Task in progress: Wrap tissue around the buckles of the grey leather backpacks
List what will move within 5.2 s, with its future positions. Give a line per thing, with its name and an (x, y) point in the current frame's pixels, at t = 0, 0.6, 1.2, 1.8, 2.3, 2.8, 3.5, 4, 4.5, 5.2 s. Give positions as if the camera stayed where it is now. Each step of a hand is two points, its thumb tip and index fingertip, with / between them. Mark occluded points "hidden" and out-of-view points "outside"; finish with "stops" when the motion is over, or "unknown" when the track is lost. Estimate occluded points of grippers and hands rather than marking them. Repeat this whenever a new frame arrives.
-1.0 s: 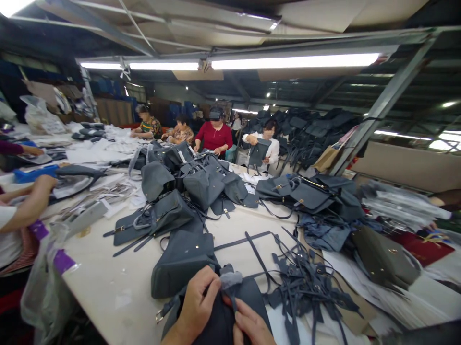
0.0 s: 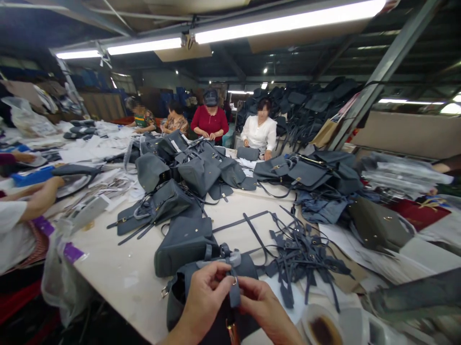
grey leather backpack: (215, 299) (215, 305) (213, 298) (212, 294) (214, 293) (215, 292) (218, 291) (215, 290) (218, 293) (231, 276)
left hand: (229, 277)/(231, 274) (233, 301)/(234, 294) (229, 296)/(224, 296) (233, 291)/(228, 284) (220, 287)/(226, 300) (224, 275)/(226, 285) (224, 274)/(220, 283) (228, 308)/(234, 297) (226, 259)/(222, 271) unknown
right hand: (229, 296)/(222, 288) (233, 286)/(235, 267) (233, 293)/(232, 272) (232, 285)/(234, 274) (230, 289)/(233, 275) (233, 297)/(242, 297) unknown

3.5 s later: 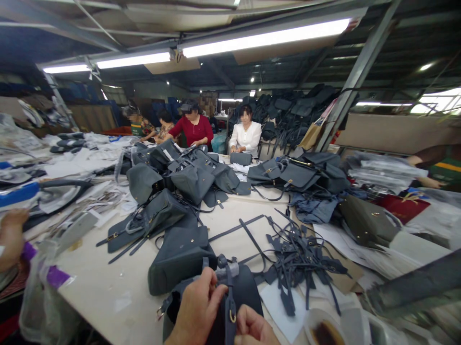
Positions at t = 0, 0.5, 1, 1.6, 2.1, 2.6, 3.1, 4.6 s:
grey leather backpack: (215, 307) (212, 305) (214, 308) (227, 288) (247, 292) (248, 293) (248, 293) (250, 297)
left hand: (221, 286)/(216, 297) (225, 325)/(232, 311) (221, 270)/(218, 284) unknown

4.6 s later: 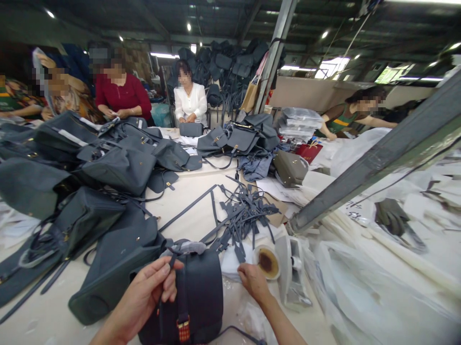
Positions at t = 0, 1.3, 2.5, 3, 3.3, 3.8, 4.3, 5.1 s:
grey leather backpack: (187, 297) (187, 295) (184, 304) outside outside outside (162, 337) (161, 331)
white tissue sheet: (235, 263) (235, 263) (239, 266) (181, 329) (180, 337) (180, 321) (182, 313) (182, 313)
left hand: (173, 264)/(179, 268) (172, 260)/(180, 262) (172, 276)/(180, 257) (161, 295)/(156, 304) (164, 307)/(158, 318) (168, 300)/(163, 309) (167, 312)/(167, 288) (180, 301)/(183, 293)
right hand: (239, 272)/(239, 272) (234, 273)/(233, 277) (247, 270)/(247, 273) (174, 297)/(175, 302) (166, 298)/(171, 295) (189, 299)/(187, 284) (187, 293)/(187, 277) (182, 313)/(185, 294)

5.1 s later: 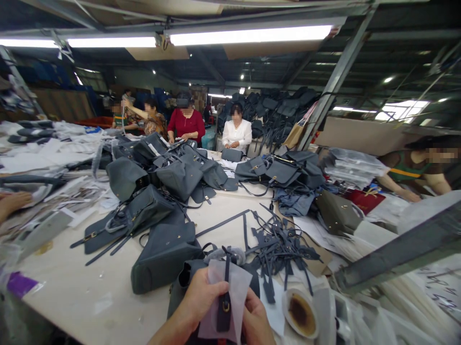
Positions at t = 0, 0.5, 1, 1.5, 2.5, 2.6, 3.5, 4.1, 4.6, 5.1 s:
grey leather backpack: (210, 305) (209, 305) (216, 305) (216, 305) (213, 302) (211, 302) (206, 300) (222, 280) (225, 283) (216, 288)
white tissue sheet: (225, 301) (222, 303) (226, 307) (224, 308) (229, 304) (231, 305) (226, 307) (222, 290) (224, 291) (221, 274)
left hand: (227, 288)/(228, 284) (228, 277)/(229, 276) (231, 277)/(223, 275) (226, 276)/(228, 278) (236, 283)/(226, 286) (236, 283)/(224, 288) (234, 275)/(224, 276) (231, 273)/(221, 272) (232, 270)/(223, 268) (227, 271)/(221, 276)
right hand: (227, 299)/(227, 289) (231, 288)/(229, 283) (228, 305)/(225, 303) (231, 303)/(220, 303) (246, 290)/(235, 303) (247, 281)/(239, 290) (229, 270)/(233, 262) (344, 315)/(339, 323) outside unknown

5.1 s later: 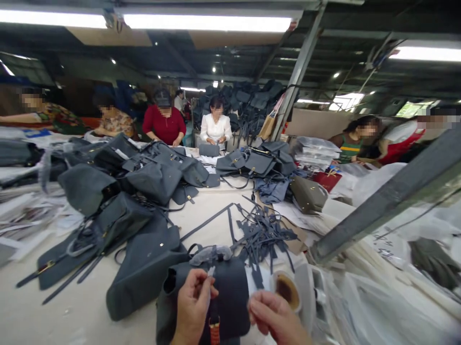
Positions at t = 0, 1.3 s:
grey leather backpack: (205, 299) (190, 312)
white tissue sheet: (209, 283) (200, 316)
left hand: (215, 277)/(210, 284) (207, 287)/(196, 292)

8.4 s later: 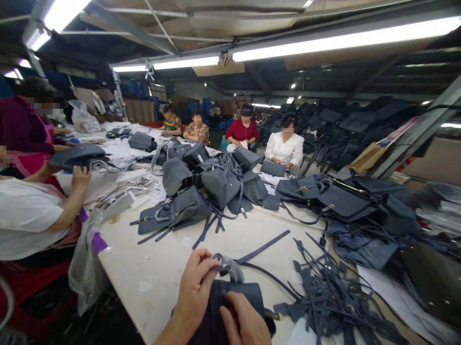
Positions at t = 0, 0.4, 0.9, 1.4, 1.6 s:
grey leather backpack: (223, 314) (226, 313) (225, 328) (220, 303) (224, 317)
left hand: (215, 267)/(222, 270) (216, 258)/(222, 260) (216, 294)/(224, 294) (225, 303)/(221, 306) (225, 303)/(221, 305)
right hand: (223, 310)/(222, 303) (226, 295)/(223, 302) (220, 305)/(219, 318) (220, 301)/(226, 296) (222, 298)/(229, 292)

